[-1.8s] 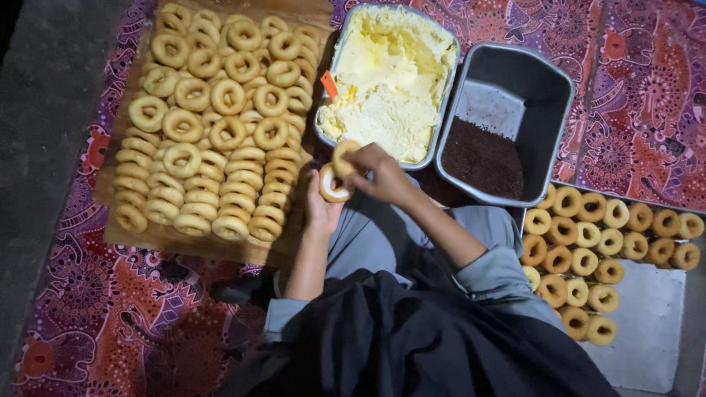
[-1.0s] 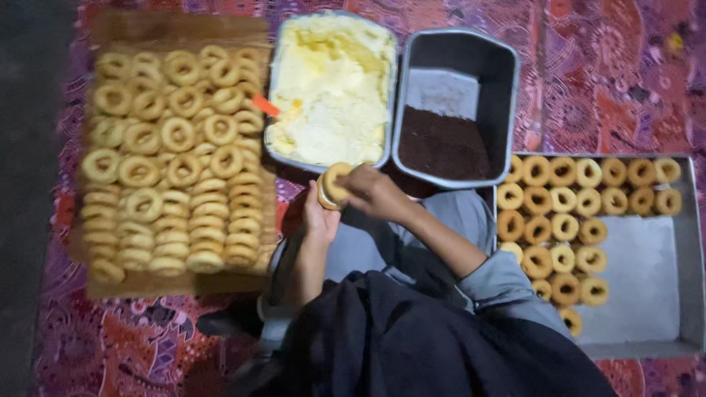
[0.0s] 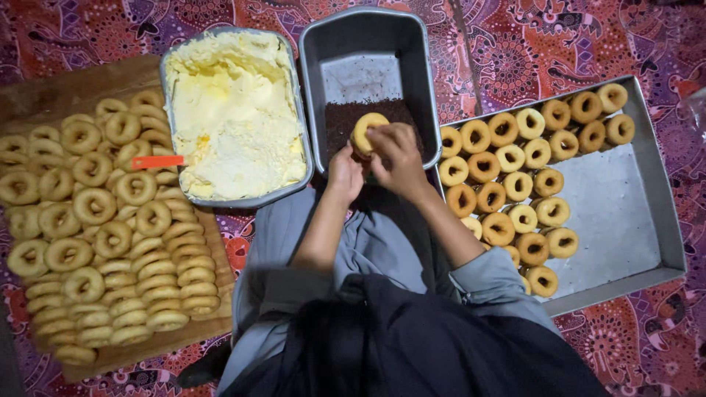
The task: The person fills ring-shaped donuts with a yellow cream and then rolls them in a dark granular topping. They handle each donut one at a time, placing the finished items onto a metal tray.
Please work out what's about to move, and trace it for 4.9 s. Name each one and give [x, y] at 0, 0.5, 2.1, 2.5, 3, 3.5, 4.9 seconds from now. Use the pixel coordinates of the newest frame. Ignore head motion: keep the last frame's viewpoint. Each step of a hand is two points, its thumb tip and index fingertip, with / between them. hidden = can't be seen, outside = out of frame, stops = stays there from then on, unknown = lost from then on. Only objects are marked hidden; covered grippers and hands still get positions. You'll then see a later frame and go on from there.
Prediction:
golden ring donut: [362, 150] [520, 209] hidden hidden hidden hidden hidden
golden ring donut: [371, 131] [528, 196] [582, 276] stops
golden ring donut: [200, 305] [200, 305] [238, 280] [273, 284] [221, 226] [237, 233] [244, 233]
golden ring donut: [199, 291] [199, 291] hidden [292, 230] [249, 167] [245, 226] [245, 238]
left hand: [351, 143]/[366, 132] [358, 163]/[349, 145] [237, 289]/[221, 288] [247, 273]/[256, 271] [230, 221]/[220, 227] [219, 235]/[234, 217] [230, 237]/[246, 220]
right hand: [384, 146]/[390, 122] [538, 206]/[533, 200] [389, 231]/[391, 213] [271, 269]/[271, 246] [237, 196]/[227, 184] [242, 247]/[230, 237] [256, 262]/[240, 257]

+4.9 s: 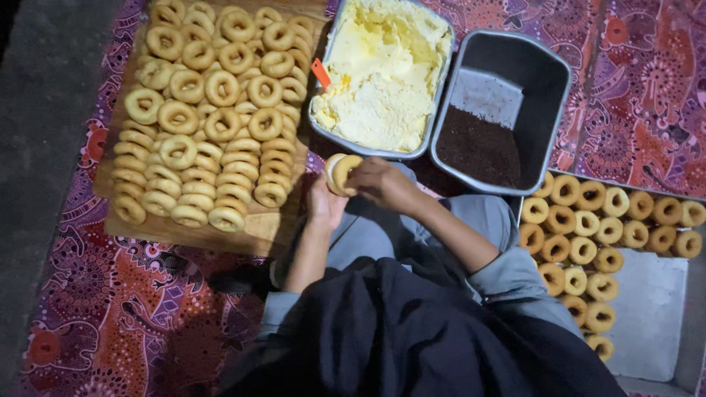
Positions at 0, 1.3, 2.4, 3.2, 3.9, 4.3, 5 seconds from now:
orange-handled spatula: [321, 74] [321, 74] [321, 74] [321, 74] [412, 56] [453, 48] [456, 79]
golden ring donut: [335, 173] [471, 140] hidden hidden hidden hidden hidden
golden ring donut: [349, 174] [532, 143] [659, 265] [660, 258] stops
left hand: [323, 171]/[340, 163] [461, 133]/[468, 137] [401, 193]/[393, 171] [405, 172]/[357, 151] [401, 174]/[352, 152] [400, 171]/[354, 148] [405, 164]/[355, 145]
right hand: [361, 196]/[353, 185] [532, 151]/[534, 139] [658, 268]/[658, 269] [458, 138]/[469, 118] [392, 80]/[397, 81] [478, 65]/[481, 65] [456, 76]/[466, 76]

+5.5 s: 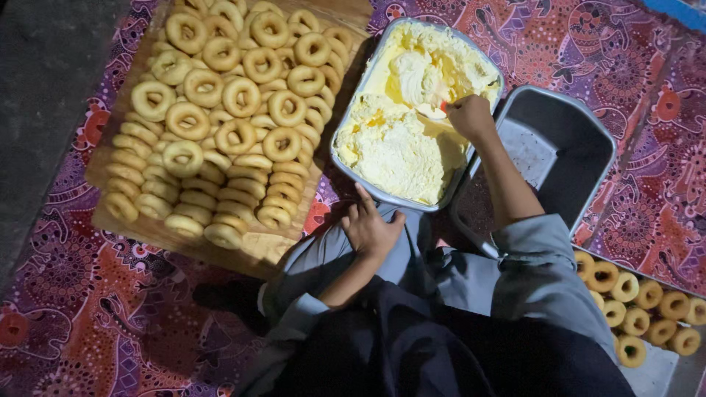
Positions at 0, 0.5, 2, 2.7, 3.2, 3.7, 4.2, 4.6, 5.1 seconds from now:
orange-handled spatula: [441, 106] [450, 109] [440, 180] [413, 182] [408, 173] [356, 130] [361, 118] stops
golden ring donut: [274, 217] [274, 217] [274, 217] [274, 217] [274, 217] [274, 217] [268, 220] [367, 257] [355, 238]
golden ring donut: hidden hidden [281, 211] [281, 211] [281, 211] [281, 211] [344, 235] [394, 254] [382, 206]
left hand: [400, 213]/[354, 184] [399, 212]/[354, 183] [399, 215]/[355, 185] [383, 207]/[354, 182] [403, 218]/[358, 186] [367, 210]/[332, 187] [282, 209]/[255, 212] [358, 250]/[353, 236] [340, 218]/[347, 212]
right hand: [442, 108]/[451, 111] [457, 113]/[460, 112] [452, 219]/[450, 197] [415, 215]/[422, 189] [436, 198]/[432, 185] [367, 142]/[362, 101] [401, 235]/[404, 216] [407, 247]/[398, 235] [379, 221]/[387, 211]

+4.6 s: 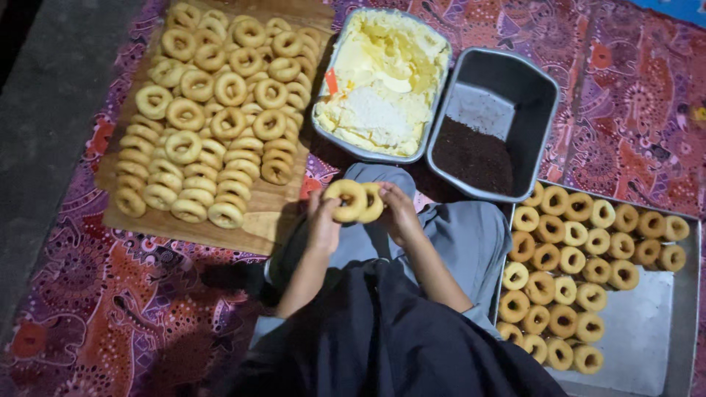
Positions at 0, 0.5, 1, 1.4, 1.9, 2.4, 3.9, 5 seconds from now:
golden ring donut: [344, 201] [332, 189] [324, 160] [329, 147] [314, 152] hidden [332, 157] [446, 150]
golden ring donut: [370, 202] [352, 158] [340, 122] [346, 113] [327, 134] [322, 146] [345, 125] [480, 152]
left hand: [337, 201]/[331, 191] [317, 177]/[324, 175] [301, 157]/[321, 148] [312, 156]/[323, 146] [306, 160]/[315, 146] [311, 161]/[318, 149] [317, 168]/[326, 154] [427, 154]/[435, 151]
right hand: [380, 193]/[372, 186] [351, 171]/[357, 162] [346, 147]/[346, 135] [350, 142]/[349, 126] [336, 162]/[331, 146] [337, 163]/[330, 149] [351, 145]/[348, 135] [467, 156]/[470, 153]

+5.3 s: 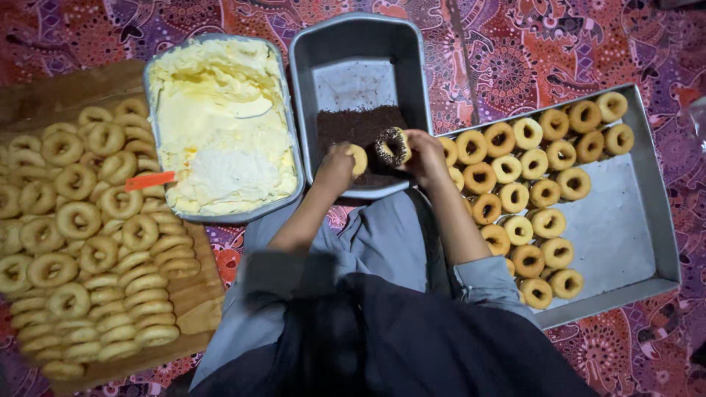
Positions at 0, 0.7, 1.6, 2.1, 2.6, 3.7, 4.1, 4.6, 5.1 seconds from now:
golden ring donut: [393, 147] [374, 147] [565, 226] [568, 235] stops
golden ring donut: [180, 268] [180, 268] [180, 268] [180, 268] [205, 288] [224, 262] [231, 253] [220, 246] [226, 245]
golden ring donut: [174, 255] [174, 255] [174, 255] [174, 255] hidden [236, 243] [234, 231] [256, 210] [246, 203]
left hand: [355, 175]/[352, 164] [353, 160]/[362, 148] [203, 281]/[192, 276] [184, 277]/[139, 296] [197, 287]/[183, 292] [211, 252]/[227, 234] [208, 255]/[223, 235] [202, 262]/[214, 239] [205, 263]/[219, 239]
right hand: [407, 144]/[398, 136] [389, 155]/[401, 132] [567, 225]/[566, 219] [542, 204]/[572, 197] [318, 236]/[314, 215] [222, 256]/[205, 248] [220, 253]/[204, 242] [239, 255]/[223, 243] [240, 229]/[228, 216]

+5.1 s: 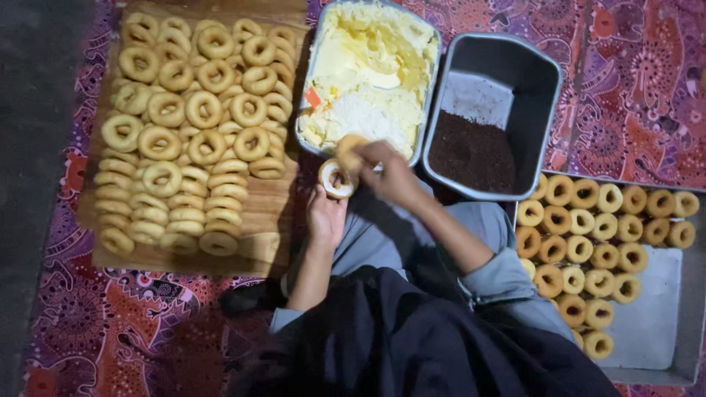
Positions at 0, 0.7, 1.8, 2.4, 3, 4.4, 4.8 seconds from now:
golden ring donut: [338, 179] [450, 151] [545, 209] hidden hidden hidden hidden
golden ring donut: [352, 152] [490, 151] [573, 198] [635, 314] hidden [592, 322] [592, 322]
golden ring donut: [252, 143] [252, 143] [252, 143] [252, 143] [252, 143] [316, 188] [311, 181]
golden ring donut: [206, 147] [206, 147] [206, 147] [206, 147] [206, 147] [342, 145] [322, 154]
left hand: [316, 186]/[329, 171] [451, 160]/[445, 155] [477, 146]/[474, 117] [292, 199]/[288, 193] [252, 148]/[213, 155] [298, 177]/[313, 173] [287, 173]/[310, 167]
right hand: [368, 166]/[363, 151] [483, 156]/[487, 148] [563, 211]/[554, 203] [619, 306]/[613, 300] [634, 282]/[659, 276] [343, 161]/[344, 141] [329, 172]/[325, 158]

